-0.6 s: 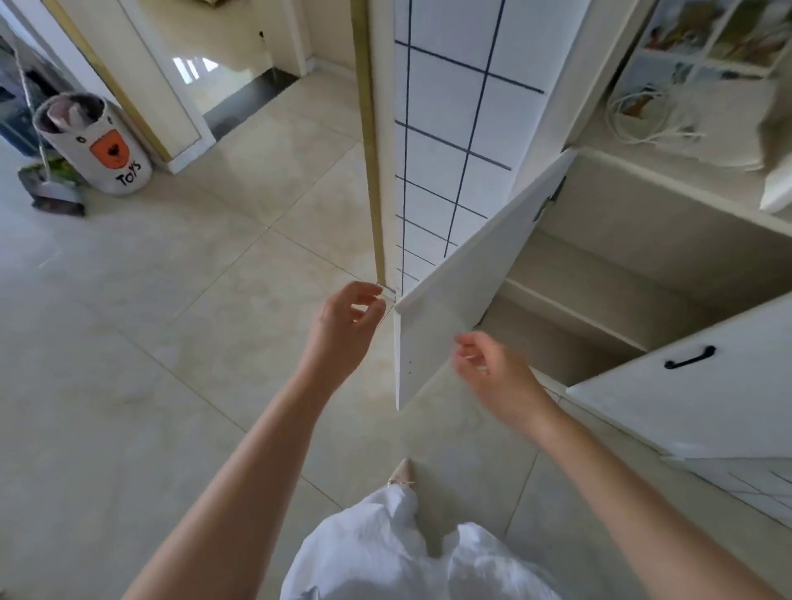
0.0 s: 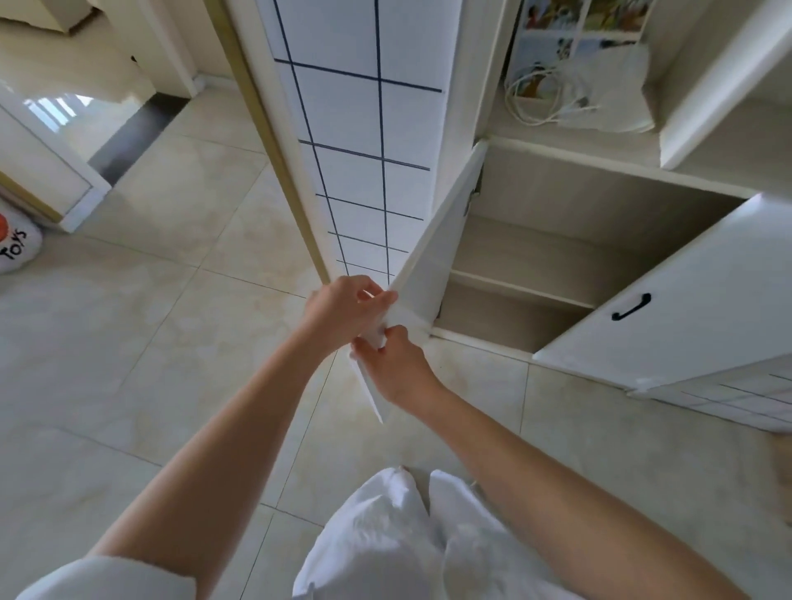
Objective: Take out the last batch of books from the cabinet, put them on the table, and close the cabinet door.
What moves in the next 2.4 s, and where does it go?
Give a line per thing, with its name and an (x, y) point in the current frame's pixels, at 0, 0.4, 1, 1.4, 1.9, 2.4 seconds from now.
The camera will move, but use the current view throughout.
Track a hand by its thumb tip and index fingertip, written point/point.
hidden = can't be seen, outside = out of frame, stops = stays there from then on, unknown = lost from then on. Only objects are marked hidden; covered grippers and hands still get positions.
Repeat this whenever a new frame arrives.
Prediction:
white cabinet door: (427, 278) (458, 283) (614, 291) (647, 250) (620, 216) (603, 199)
white cabinet door: (699, 303) (699, 303) (699, 303) (699, 303) (699, 303) (732, 330)
left hand: (396, 290)/(384, 302) (448, 318)/(429, 313) (624, 301)/(600, 281) (667, 262)/(657, 231) (632, 218)/(636, 182) (619, 211)/(634, 158)
right hand: (353, 339)/(380, 338) (417, 364)/(420, 358) (662, 351)/(633, 345) (695, 321)/(706, 275) (721, 276)/(724, 222) (726, 231)/(730, 186)

